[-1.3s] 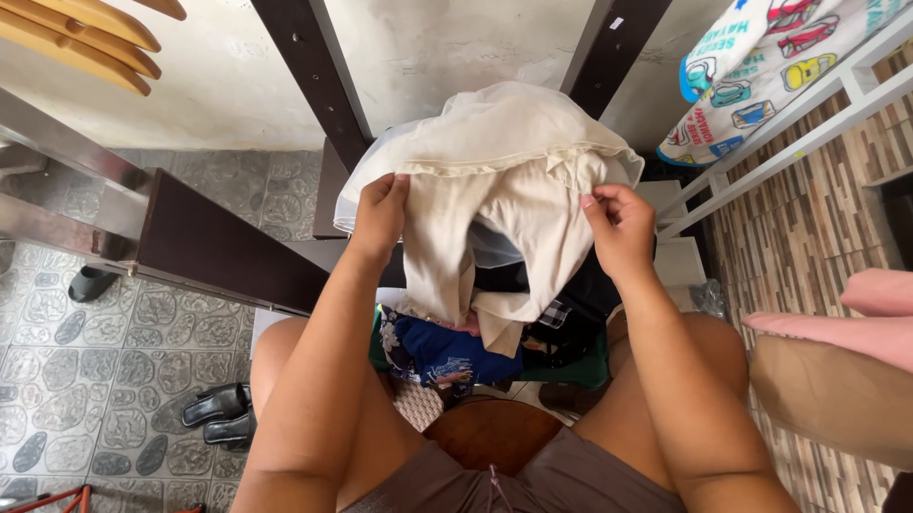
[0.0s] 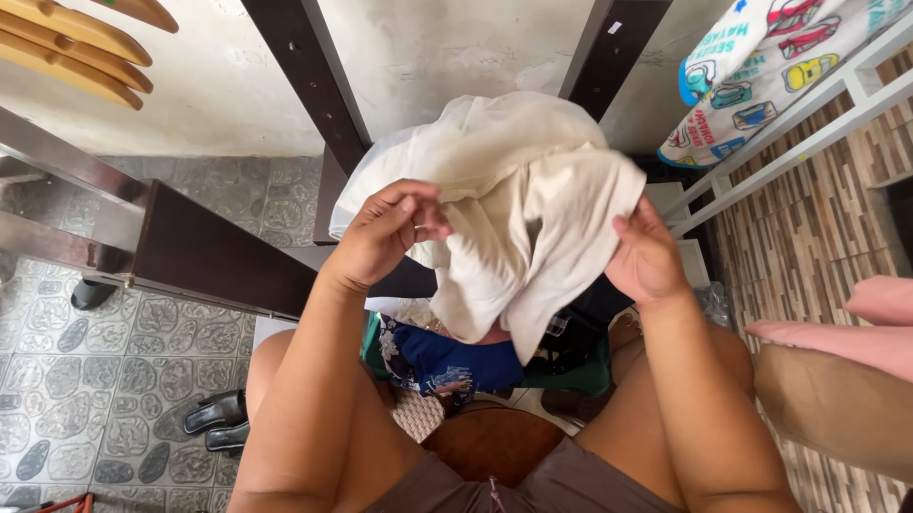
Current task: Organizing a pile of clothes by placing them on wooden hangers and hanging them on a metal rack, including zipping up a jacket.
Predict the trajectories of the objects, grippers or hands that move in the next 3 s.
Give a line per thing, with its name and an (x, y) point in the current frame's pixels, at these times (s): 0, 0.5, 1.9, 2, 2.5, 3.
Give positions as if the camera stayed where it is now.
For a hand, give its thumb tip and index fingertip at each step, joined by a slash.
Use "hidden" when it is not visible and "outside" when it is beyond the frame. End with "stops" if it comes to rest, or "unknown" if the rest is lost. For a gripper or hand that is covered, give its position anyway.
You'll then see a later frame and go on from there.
left hand: (413, 201)/(439, 189) (464, 267)/(458, 273) (476, 227)/(456, 166) (478, 236)/(453, 178) (484, 232)/(470, 231) (494, 279)/(495, 292)
right hand: (613, 220)/(611, 175) (572, 221)/(561, 210) (547, 239)/(558, 211) (502, 284)/(525, 217) (533, 219)/(554, 188) (552, 212)/(561, 179)

